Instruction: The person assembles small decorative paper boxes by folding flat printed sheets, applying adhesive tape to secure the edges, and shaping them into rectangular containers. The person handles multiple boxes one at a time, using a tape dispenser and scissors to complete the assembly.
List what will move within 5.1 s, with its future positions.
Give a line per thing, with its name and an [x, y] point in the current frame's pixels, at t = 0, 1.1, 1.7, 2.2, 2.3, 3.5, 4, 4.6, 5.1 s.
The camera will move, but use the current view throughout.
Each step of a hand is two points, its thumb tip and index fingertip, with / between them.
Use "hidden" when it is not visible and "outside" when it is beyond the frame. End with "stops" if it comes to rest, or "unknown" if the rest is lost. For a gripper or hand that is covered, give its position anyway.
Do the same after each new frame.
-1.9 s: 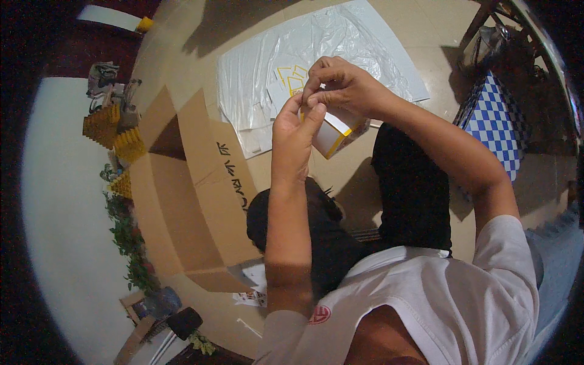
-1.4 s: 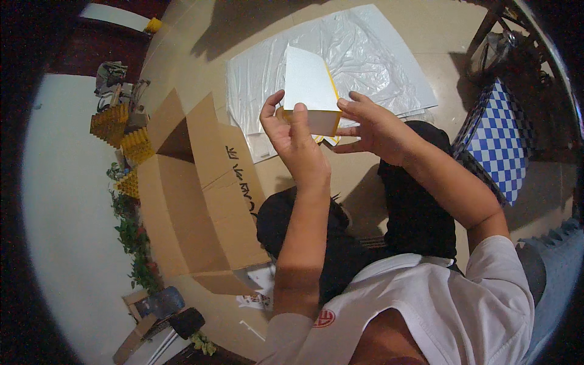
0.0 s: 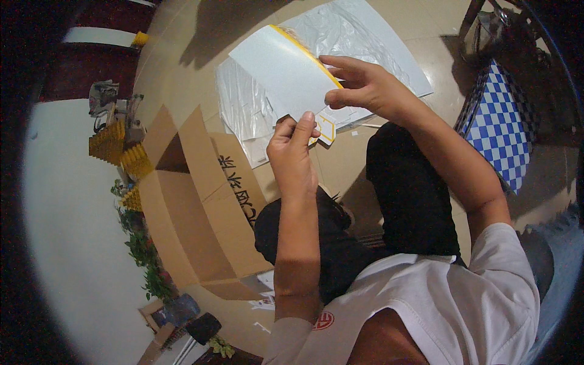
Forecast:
white paper box with yellow patterned trim: [287, 75] [319, 86] [317, 90] [304, 94] [305, 93] [239, 79] [237, 75] [272, 66] [300, 66]
left hand: [308, 116]/[311, 130] [311, 122]/[314, 124] [312, 120]/[313, 122] [305, 123]/[306, 124] [307, 120]/[309, 122] [297, 117]/[309, 118] [292, 122]/[308, 129] [296, 128]/[299, 129] [318, 129]/[311, 125]
right hand: [327, 98]/[322, 63] [418, 138]/[418, 135] [419, 140]/[418, 143] [415, 145]/[412, 147] [417, 151]/[417, 152] [303, 108]/[298, 53] [294, 103]/[303, 51] [332, 102]/[326, 38] [310, 82]/[331, 7]

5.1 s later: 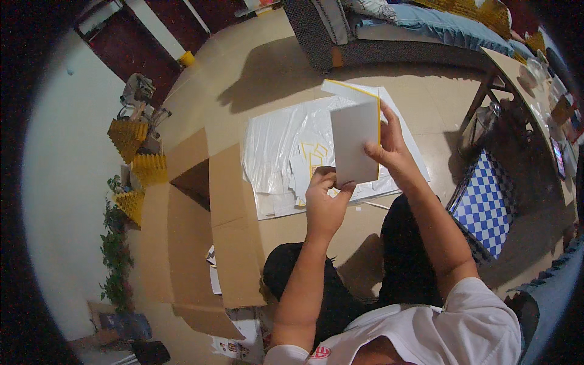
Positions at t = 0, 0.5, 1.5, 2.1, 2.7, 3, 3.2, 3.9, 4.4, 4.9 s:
white paper box with yellow patterned trim: [354, 135] [340, 168] [345, 182] [355, 180] [354, 177] [359, 176] [361, 174] [356, 176] stops
left hand: [352, 182]/[347, 179] [328, 169]/[334, 166] [326, 164]/[324, 160] [328, 164]/[326, 162] [327, 169]/[326, 170] [334, 168]/[333, 169] [337, 168]/[335, 168] [331, 169]/[328, 171] [327, 169]/[325, 171] [324, 173]/[322, 175]
right hand: [364, 145]/[381, 102] [354, 154]/[354, 130] [355, 161]/[347, 155] [360, 155]/[353, 153] [418, 211]/[418, 206] [409, 217]/[409, 216] [409, 217]/[410, 217] [411, 221]/[410, 225] [410, 223]/[410, 225] [405, 224]/[406, 227]

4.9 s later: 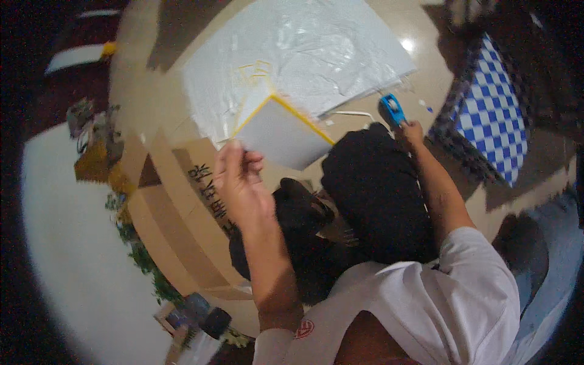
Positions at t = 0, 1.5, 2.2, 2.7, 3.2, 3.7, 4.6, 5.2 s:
white paper box with yellow patterned trim: [279, 128] [166, 176] [183, 162] [189, 148] [198, 139] [201, 158] [166, 133] [190, 202]
left hand: [230, 149]/[232, 148] [208, 195]/[188, 202] [221, 179]/[203, 183] [230, 174]/[212, 177] [219, 180]/[203, 183] [210, 194]/[194, 196] [220, 196]/[214, 187] [142, 209]/[141, 177]
right hand: [398, 124]/[400, 128] [197, 171]/[214, 154] [217, 165]/[217, 104] [234, 150]/[233, 88] [239, 154]/[239, 92] [243, 141]/[223, 100] [254, 154]/[236, 163] [256, 207]/[250, 217]

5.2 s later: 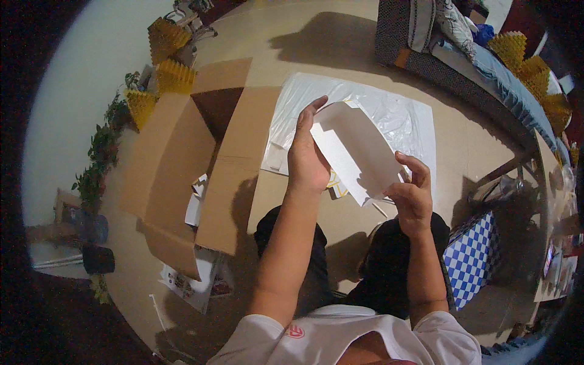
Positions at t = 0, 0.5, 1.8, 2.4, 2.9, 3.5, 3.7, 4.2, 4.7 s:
white paper box with yellow patterned trim: [358, 151] [353, 153] [393, 171] [406, 170] [407, 179] [390, 192] [375, 174] [366, 170] [396, 133]
left hand: [308, 111]/[327, 100] [314, 115]/[322, 104] [386, 155]/[393, 135] [404, 173]/[409, 149] [398, 172]/[409, 153] [377, 148]/[380, 138] [352, 132]/[354, 126] [339, 130]/[339, 123] [323, 142]/[322, 139]
right hand: [383, 193]/[387, 192] [376, 204]/[382, 179] [407, 165]/[417, 133] [413, 169]/[423, 143] [406, 168]/[420, 148] [425, 162]/[413, 140] [424, 162]/[397, 148] [409, 168]/[384, 155] [424, 141]/[409, 138]

